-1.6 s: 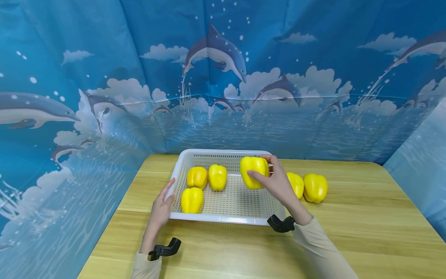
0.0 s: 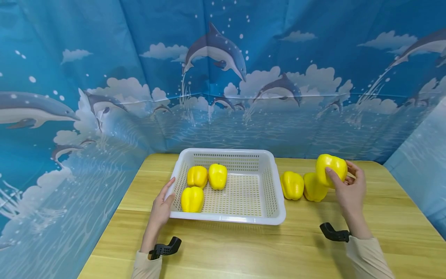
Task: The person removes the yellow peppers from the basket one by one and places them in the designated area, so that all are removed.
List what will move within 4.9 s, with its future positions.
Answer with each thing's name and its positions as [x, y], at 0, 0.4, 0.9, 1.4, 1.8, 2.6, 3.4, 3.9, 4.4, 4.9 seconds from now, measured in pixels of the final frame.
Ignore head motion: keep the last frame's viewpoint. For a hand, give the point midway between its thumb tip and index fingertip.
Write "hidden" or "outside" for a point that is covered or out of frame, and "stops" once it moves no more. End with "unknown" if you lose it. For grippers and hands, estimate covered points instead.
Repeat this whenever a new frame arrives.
yellow bell pepper: [331, 170] [338, 175] [343, 184] [342, 188] stops
right hand: [344, 165] [352, 170] [359, 180] [358, 184] [357, 184] [357, 187] [360, 188] [362, 186] [330, 171] [294, 166]

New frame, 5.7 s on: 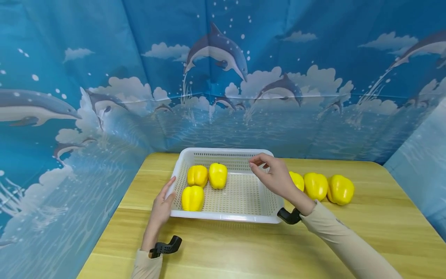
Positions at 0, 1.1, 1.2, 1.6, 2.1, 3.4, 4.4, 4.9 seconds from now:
yellow bell pepper: [218, 176] [218, 176] [218, 176] [218, 176] [217, 176] [219, 175] [218, 169] [218, 167]
right hand: [256, 164] [228, 162] [226, 164] [224, 165] [222, 169] [224, 169] [224, 163] [224, 161]

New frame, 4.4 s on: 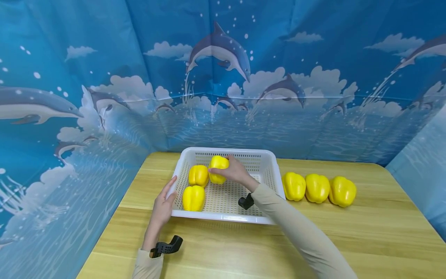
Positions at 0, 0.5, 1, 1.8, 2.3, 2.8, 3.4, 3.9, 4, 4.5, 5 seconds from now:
yellow bell pepper: [219, 170] [219, 167] [224, 165] [236, 170] [257, 176] [289, 189] [305, 207] [301, 213] stops
right hand: [225, 164] [225, 162] [228, 160] [240, 165] [262, 171] [295, 182] [314, 200] [310, 206] stops

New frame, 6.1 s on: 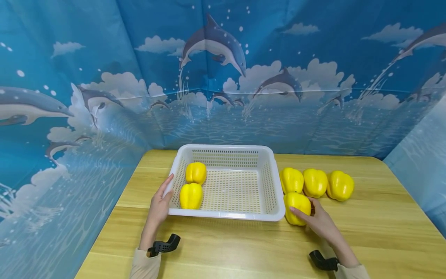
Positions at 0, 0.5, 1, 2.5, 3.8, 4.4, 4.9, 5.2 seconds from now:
right hand: [307, 202] [307, 203] [309, 201] [253, 169] [201, 187] stops

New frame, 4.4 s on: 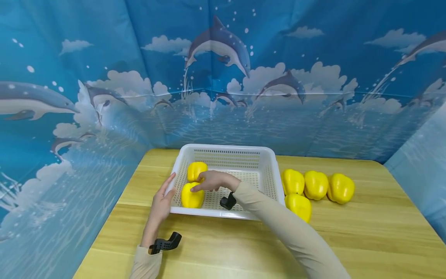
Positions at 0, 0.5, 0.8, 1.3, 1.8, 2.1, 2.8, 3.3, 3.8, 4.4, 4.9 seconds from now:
yellow bell pepper: [192, 196] [192, 196] [193, 196] [191, 196] [192, 196] [191, 195] [195, 193] [196, 186] [200, 180] [217, 177] [230, 178]
right hand: [201, 186] [200, 187] [201, 188] [199, 193] [200, 193] [200, 193] [203, 187] [204, 179] [209, 174] [225, 170] [239, 171]

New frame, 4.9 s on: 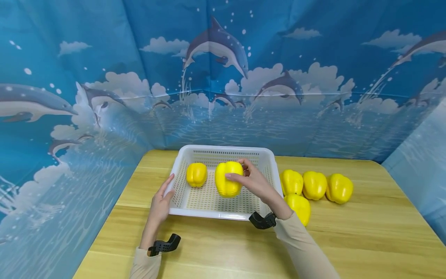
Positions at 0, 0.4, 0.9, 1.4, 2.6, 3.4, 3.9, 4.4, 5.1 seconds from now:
yellow bell pepper: [229, 179] [241, 180] [261, 181] [287, 182] [328, 206] [325, 214] stops
right hand: [238, 172] [250, 171] [270, 172] [297, 174] [343, 196] [341, 205] stops

